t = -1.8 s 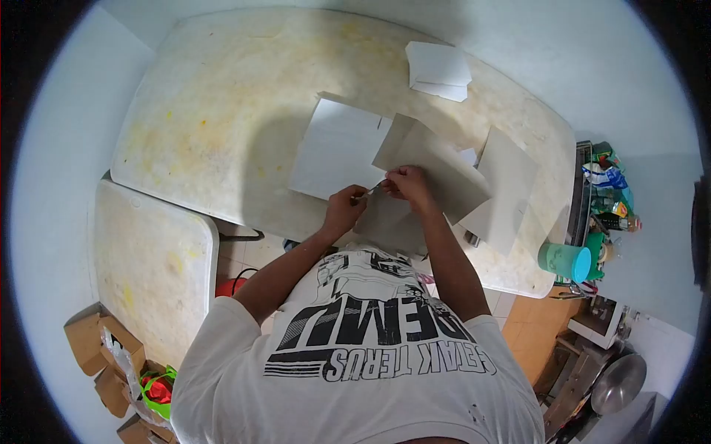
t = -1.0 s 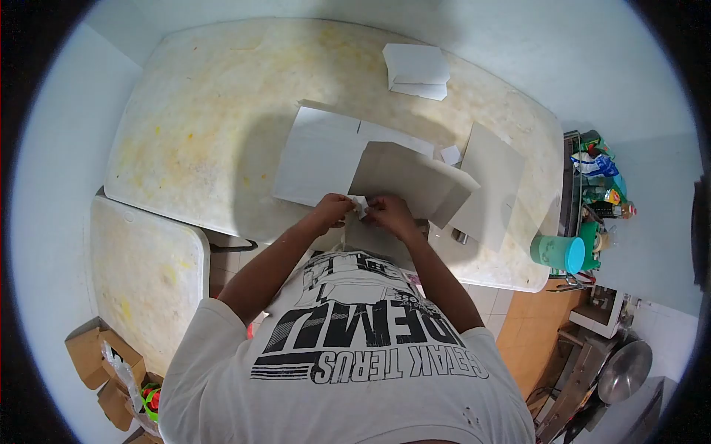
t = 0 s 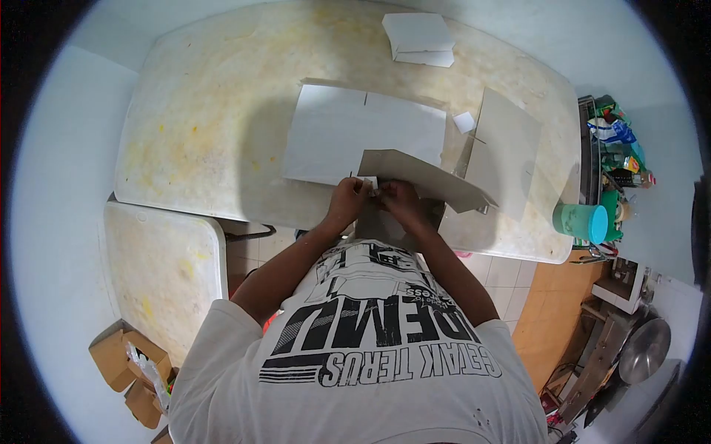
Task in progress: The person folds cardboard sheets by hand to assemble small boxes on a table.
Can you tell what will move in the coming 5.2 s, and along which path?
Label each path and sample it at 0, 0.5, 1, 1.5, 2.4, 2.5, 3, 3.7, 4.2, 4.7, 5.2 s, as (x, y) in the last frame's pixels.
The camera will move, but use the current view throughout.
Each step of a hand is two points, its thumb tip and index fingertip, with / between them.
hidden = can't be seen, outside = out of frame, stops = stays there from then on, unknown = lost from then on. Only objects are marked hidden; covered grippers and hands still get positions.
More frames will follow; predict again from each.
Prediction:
white folding cardboard box with grey interior: (409, 198) (405, 209) (403, 199) (401, 197) (394, 182) (397, 183) (397, 183) (394, 182) (396, 179) (397, 163) (397, 146)
left hand: (367, 184)/(364, 188) (359, 188)/(359, 185) (362, 182)/(366, 189) (361, 180)/(366, 184) (364, 187)/(357, 187) (365, 181)/(358, 183) (368, 182)/(358, 180) (366, 178)/(359, 179) (362, 169)/(354, 173) (361, 158)/(354, 160) (355, 150)/(335, 125)
right hand: (376, 193)/(378, 192) (368, 195)/(370, 194) (368, 189)/(370, 184) (367, 188)/(372, 182) (365, 182)/(363, 176) (367, 183)/(365, 177) (370, 184)/(366, 176) (370, 182)/(368, 172) (451, 199)/(454, 206) (431, 168)/(434, 176) (448, 152)/(455, 147)

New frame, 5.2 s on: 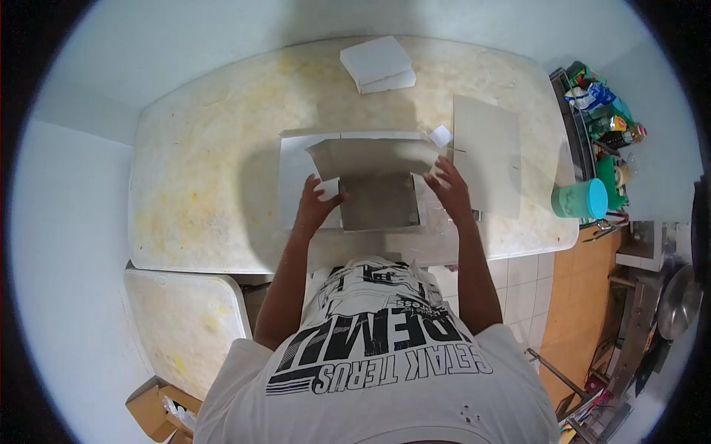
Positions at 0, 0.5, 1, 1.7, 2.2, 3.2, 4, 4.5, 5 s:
white folding cardboard box with grey interior: (375, 180) (374, 172) (370, 184) (375, 193) (379, 191) (375, 201) (374, 202) (354, 195) (349, 177)
left hand: (338, 192)/(316, 173) (343, 183)/(336, 167) (323, 170)/(328, 168) (337, 186)/(337, 168) (336, 186)/(342, 172) (350, 200)/(330, 193) (322, 201)/(329, 204) (347, 222)/(347, 219) (329, 197)/(335, 197)
right hand: (422, 174)/(431, 166) (412, 153)/(412, 161) (404, 181)/(407, 177) (409, 214)/(408, 172) (421, 197)/(409, 163) (428, 258)/(425, 203) (405, 237)/(406, 235) (393, 240)/(395, 237) (379, 210)/(374, 193)

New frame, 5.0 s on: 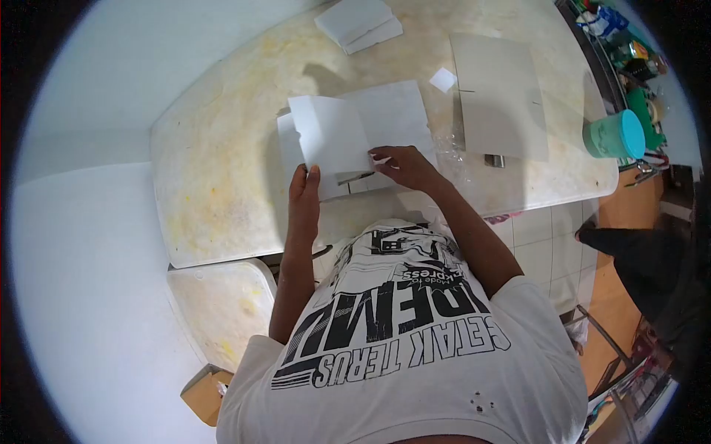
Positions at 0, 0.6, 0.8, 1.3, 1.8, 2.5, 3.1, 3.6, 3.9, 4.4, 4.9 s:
white folding cardboard box with grey interior: (337, 142) (331, 139) (337, 139) (348, 172) (363, 164) (360, 165) (367, 166) (365, 168) (360, 147) (356, 131) (374, 133)
left hand: (313, 167)/(323, 166) (305, 155)/(316, 157) (315, 158)/(325, 159) (309, 168)/(327, 158) (336, 171)/(343, 164) (330, 165)/(337, 159) (343, 171)/(335, 165) (347, 180)/(336, 175) (346, 183)/(337, 179) (344, 166)/(336, 159) (348, 173)/(342, 170)
right hand: (380, 170)/(372, 152) (369, 164)/(357, 135) (353, 184)/(317, 166) (343, 187)/(322, 162) (330, 149)/(336, 138) (322, 142)/(325, 133) (327, 143)/(336, 142) (340, 156)/(350, 152) (342, 159)/(362, 154) (347, 145)/(359, 150) (364, 154)/(356, 154)

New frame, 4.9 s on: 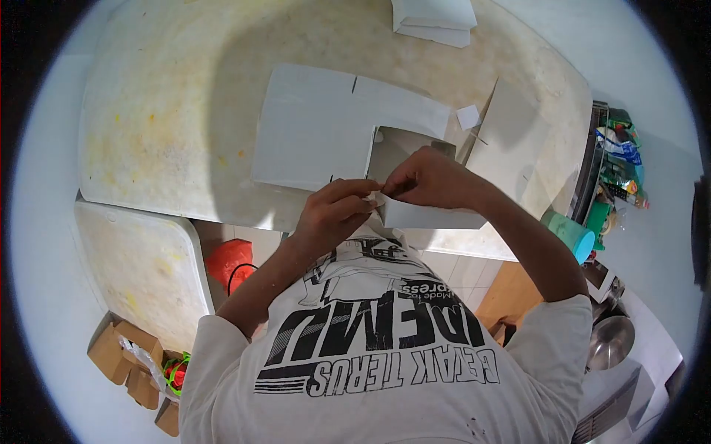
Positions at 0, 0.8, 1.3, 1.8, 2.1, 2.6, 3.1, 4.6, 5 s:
white folding cardboard box with grey interior: (420, 183) (408, 192) (408, 187) (404, 192) (406, 189) (403, 172) (372, 191) (367, 171) (367, 170)
left hand: (370, 209)/(368, 206) (362, 205)/(376, 192) (371, 199)/(378, 202) (373, 210)/(379, 210) (379, 208)/(377, 196) (356, 184)/(344, 146) (312, 201)/(293, 192) (305, 185)/(302, 183) (300, 181)/(297, 176)
right hand: (397, 198)/(385, 190) (391, 207)/(384, 202) (397, 210)/(389, 203) (395, 215)/(392, 208) (391, 213)/(389, 205) (357, 170)/(358, 163) (319, 199)/(318, 196) (395, 193)/(395, 185) (415, 209)/(425, 191)

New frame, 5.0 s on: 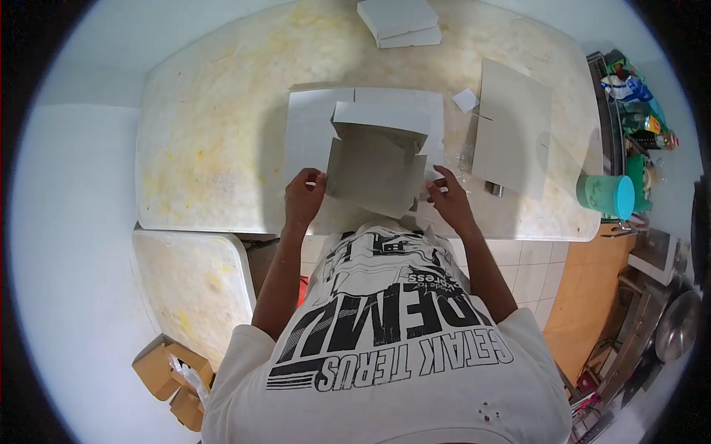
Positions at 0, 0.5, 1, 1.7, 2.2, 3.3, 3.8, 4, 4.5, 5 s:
white folding cardboard box with grey interior: (377, 159) (376, 160) (366, 141) (365, 139) (364, 138) (362, 139) (365, 135) (362, 139) stops
left hand: (320, 175)/(318, 174) (327, 184)/(323, 179) (377, 200)/(377, 189) (362, 179)/(364, 173) (366, 177)/(365, 173) (380, 188)/(380, 179) (377, 188)/(379, 175) (378, 188)/(379, 175) (378, 187)/(382, 177) (374, 181)/(371, 175)
right hand: (428, 184)/(435, 169) (418, 189)/(419, 176) (402, 185)/(409, 162) (387, 195)/(383, 190) (381, 194)/(395, 182) (383, 188)/(397, 172) (384, 185)/(400, 167) stops

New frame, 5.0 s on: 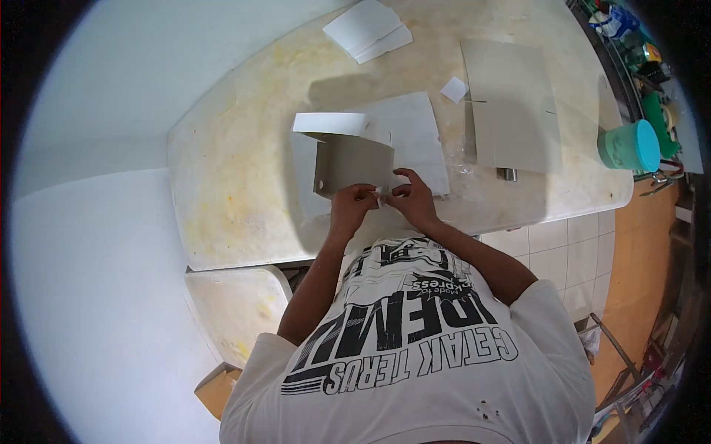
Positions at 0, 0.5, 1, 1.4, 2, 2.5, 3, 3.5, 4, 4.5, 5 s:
white folding cardboard box with grey interior: (350, 159) (348, 163) (347, 159) (346, 155) (352, 150) (361, 149) (360, 148) (311, 139) (348, 155) (346, 159) (348, 174)
left hand: (375, 196)/(373, 191) (378, 193)/(377, 190) (378, 196)/(380, 188) (375, 194)/(366, 184) (371, 195)/(367, 178) (373, 213)/(367, 204) (366, 203)/(361, 201) (328, 184)/(322, 185) (285, 217)/(286, 217) (293, 197)/(293, 170) (306, 198)/(310, 178)
right hand: (386, 198)/(396, 173) (387, 198)/(395, 174) (390, 196)/(394, 176) (392, 192)/(378, 186) (392, 197)/(379, 199) (382, 197)/(381, 197) (383, 189)/(378, 189) (430, 169)/(433, 157) (407, 107)/(381, 121) (405, 144)/(390, 150) (432, 146)/(406, 147)

